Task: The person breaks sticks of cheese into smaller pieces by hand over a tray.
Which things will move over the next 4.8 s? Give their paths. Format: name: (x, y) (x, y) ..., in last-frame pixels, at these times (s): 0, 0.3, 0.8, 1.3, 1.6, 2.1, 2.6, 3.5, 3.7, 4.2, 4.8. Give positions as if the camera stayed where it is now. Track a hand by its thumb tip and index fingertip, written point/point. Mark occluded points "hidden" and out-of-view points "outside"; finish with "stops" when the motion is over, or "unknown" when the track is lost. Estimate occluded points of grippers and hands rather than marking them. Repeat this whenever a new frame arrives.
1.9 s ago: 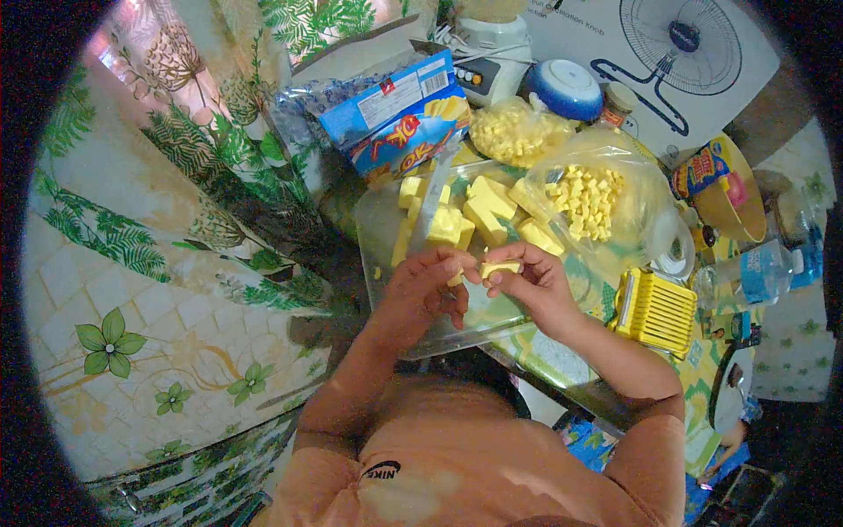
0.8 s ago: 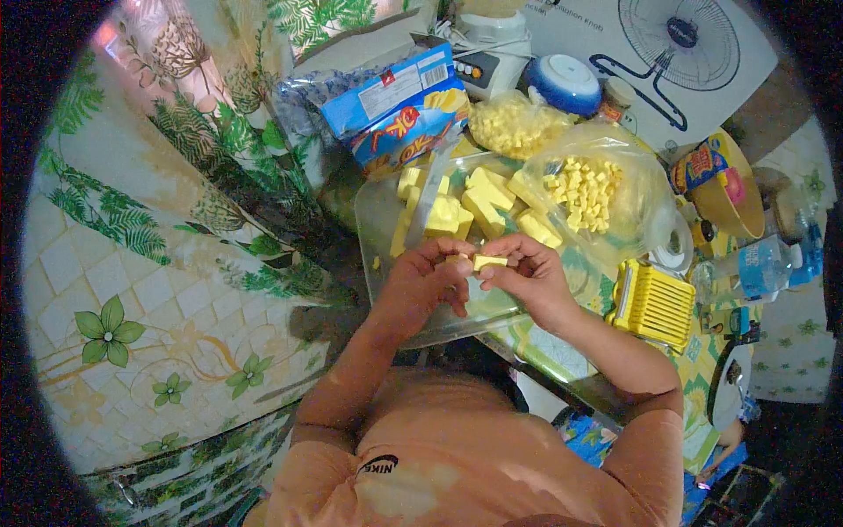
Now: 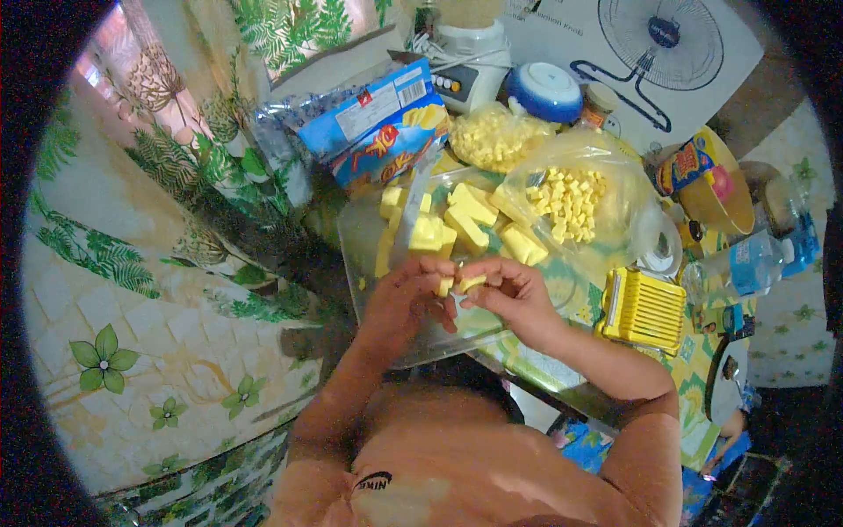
yellow cheese stick: (470, 282) (467, 288) (467, 287) (466, 288) (465, 286) (467, 280) (462, 283) (462, 280) (459, 282) (427, 257) hidden
left hand: (434, 273)/(449, 270) (447, 285)/(454, 280) (457, 295)/(454, 281) (448, 287)/(454, 277) (451, 291)/(453, 279) (449, 286)/(454, 273) (448, 287)/(457, 279) (442, 280)/(451, 281) (446, 283)/(453, 282) (440, 261)/(444, 260) (578, 199)/(595, 186)
right hand: (471, 291)/(464, 273) (469, 298)/(464, 275) (469, 301)/(464, 283) (469, 297)/(463, 277) (470, 297)/(462, 279) (474, 289)/(465, 270) (472, 295)/(464, 275) (477, 286)/(469, 271) (475, 291)/(469, 272) (459, 314)/(455, 281) (462, 331)/(452, 304)

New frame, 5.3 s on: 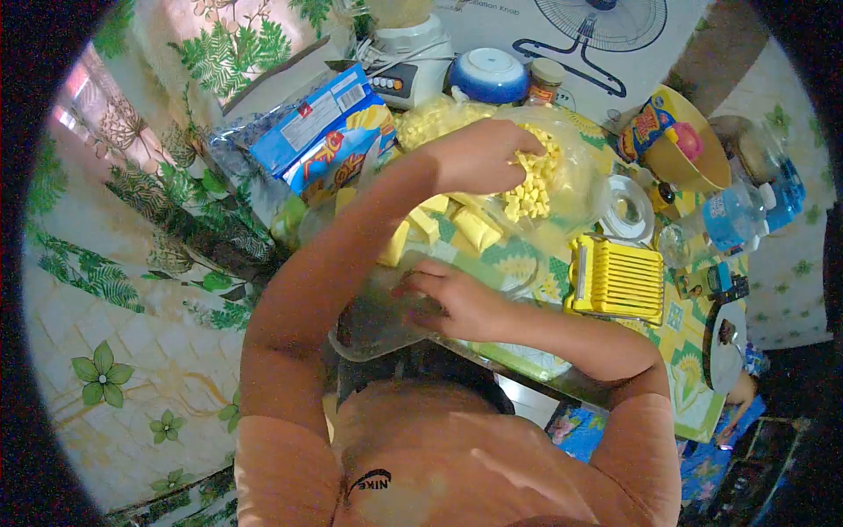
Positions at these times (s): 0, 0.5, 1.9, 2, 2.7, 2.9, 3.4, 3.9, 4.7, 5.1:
yellow cheese slab: (423, 224) (423, 224) (423, 224) (418, 216) (420, 215) (405, 236) (421, 246) (422, 246) (419, 257) (420, 265)
left hand: (520, 168)/(535, 153) (389, 252)/(393, 227) (401, 286)/(406, 268) (400, 286)/(405, 268) (400, 279)/(390, 258) (396, 270)/(395, 258) (399, 278)/(396, 259) (399, 281)/(399, 258) (391, 272)/(381, 233) (386, 269)/(382, 236)
right hand: (416, 317)/(404, 293) (425, 275)/(415, 249) (428, 269)/(415, 233) (427, 267)/(414, 233) (430, 262)/(431, 234) (423, 285)/(415, 258) (412, 281)/(412, 232) (415, 278)/(410, 229) (418, 283)/(410, 233) (417, 290)/(408, 237)

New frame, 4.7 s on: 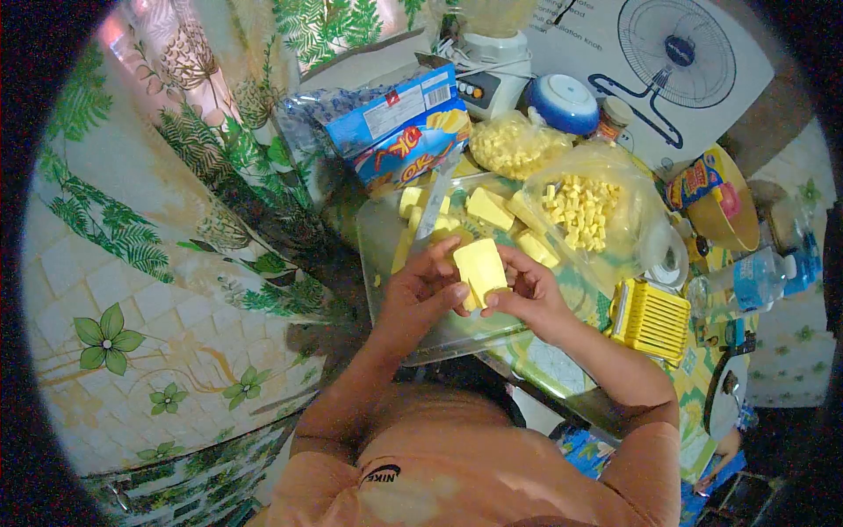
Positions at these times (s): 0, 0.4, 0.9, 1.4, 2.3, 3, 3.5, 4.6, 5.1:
yellow cheese stick: hidden hidden (459, 293) (454, 285) (490, 287) (498, 294) (508, 290) (499, 293) (504, 285)
left hand: (466, 286)/(456, 243) (462, 283)/(457, 247) (453, 283)/(456, 256) (445, 282)/(443, 245) (462, 295)/(459, 278) (463, 295)/(473, 298) (460, 293)/(473, 273) (476, 303)/(479, 283) (460, 289)/(476, 277)
right hand: (488, 301)/(484, 249) (486, 307)/(482, 253) (500, 297)/(489, 240) (498, 314)/(489, 265) (495, 302)/(491, 276) (494, 306)/(486, 289) (496, 299)/(495, 272) (492, 306)/(490, 278) (496, 295)/(490, 275)

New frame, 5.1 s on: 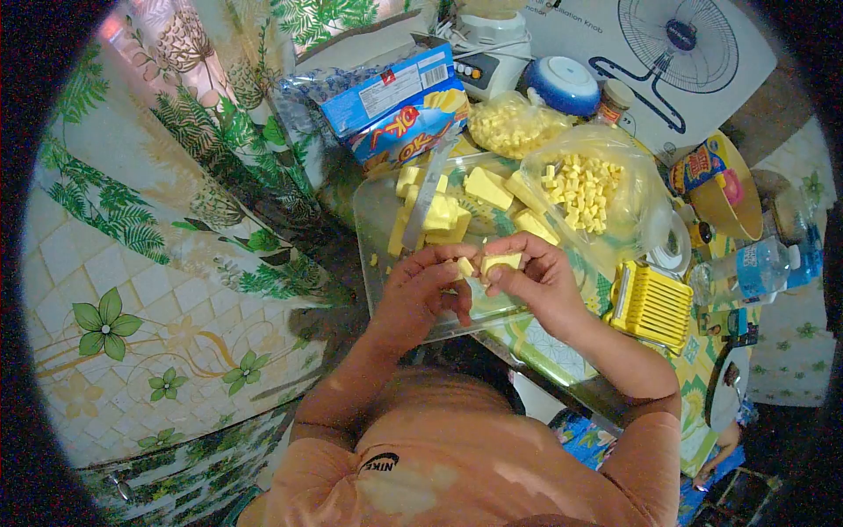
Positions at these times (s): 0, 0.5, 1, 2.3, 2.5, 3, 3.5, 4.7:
yellow cheese stick: (501, 262) (491, 268) (494, 264) (485, 255) (482, 261) (482, 260) (485, 258) (476, 263)
left hand: (455, 266)/(472, 254) (465, 274)/(470, 259) (451, 265)/(468, 253) (468, 259)/(473, 251) (473, 265)/(475, 254) (470, 263)/(475, 254) (461, 255)/(477, 250) (460, 260)/(472, 259)

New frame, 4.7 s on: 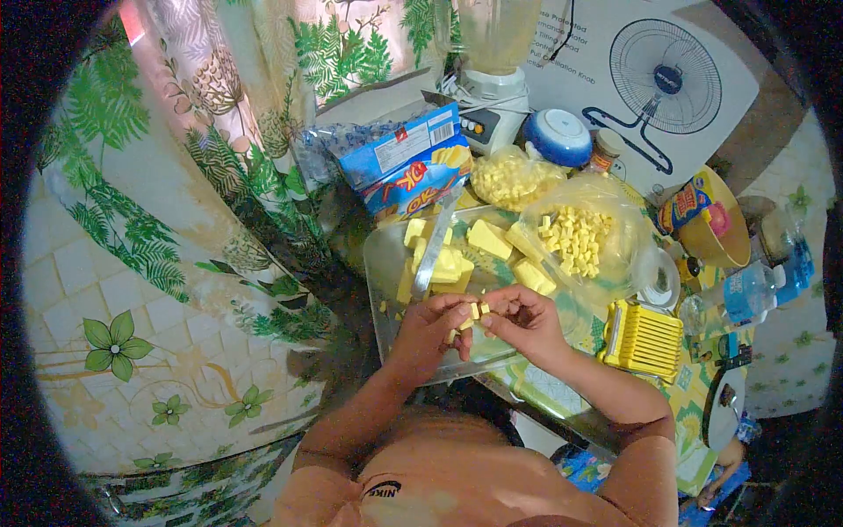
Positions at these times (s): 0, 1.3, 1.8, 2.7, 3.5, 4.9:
yellow cheese slab: hidden (486, 314) (486, 314) (486, 314) (486, 314) (485, 292)
yellow cheese stick: (481, 310) (451, 305) (481, 277) hidden hidden hidden
left hand: (466, 308)/(477, 307) (448, 287)/(454, 280) (492, 270)/(498, 251) (579, 236)/(595, 225) (584, 246)/(585, 232) (478, 319)/(477, 290)
right hand: (487, 319)/(486, 299) (572, 259)/(569, 238) (501, 329)/(499, 300) (477, 349)/(467, 316) (476, 349)/(466, 320) (490, 313)/(495, 265)

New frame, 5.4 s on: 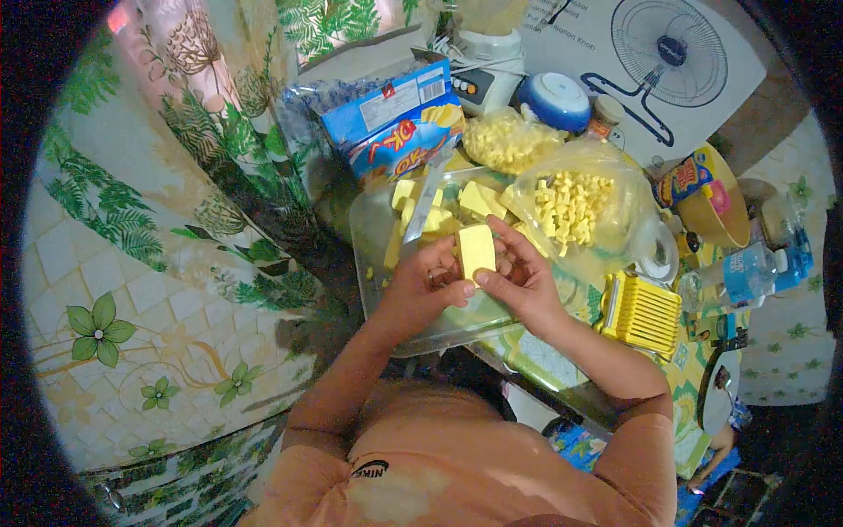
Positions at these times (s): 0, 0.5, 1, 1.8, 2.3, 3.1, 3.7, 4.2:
yellow cheese stick: hidden hidden hidden hidden (446, 263) (456, 270) (468, 262) (478, 270)
left hand: (477, 289)/(473, 241) (471, 287)/(470, 241) (463, 276)/(468, 248) (454, 261)/(464, 253) (435, 249)/(454, 235) (454, 264)/(458, 237) (450, 261)/(462, 245) (472, 287)/(476, 269)
right hand: (483, 276)/(490, 220) (482, 277)/(489, 222) (479, 285)/(484, 227) (481, 292)/(482, 232) (489, 283)/(488, 240) (481, 295)/(483, 252) (487, 279)/(486, 247) (483, 284)/(477, 262)

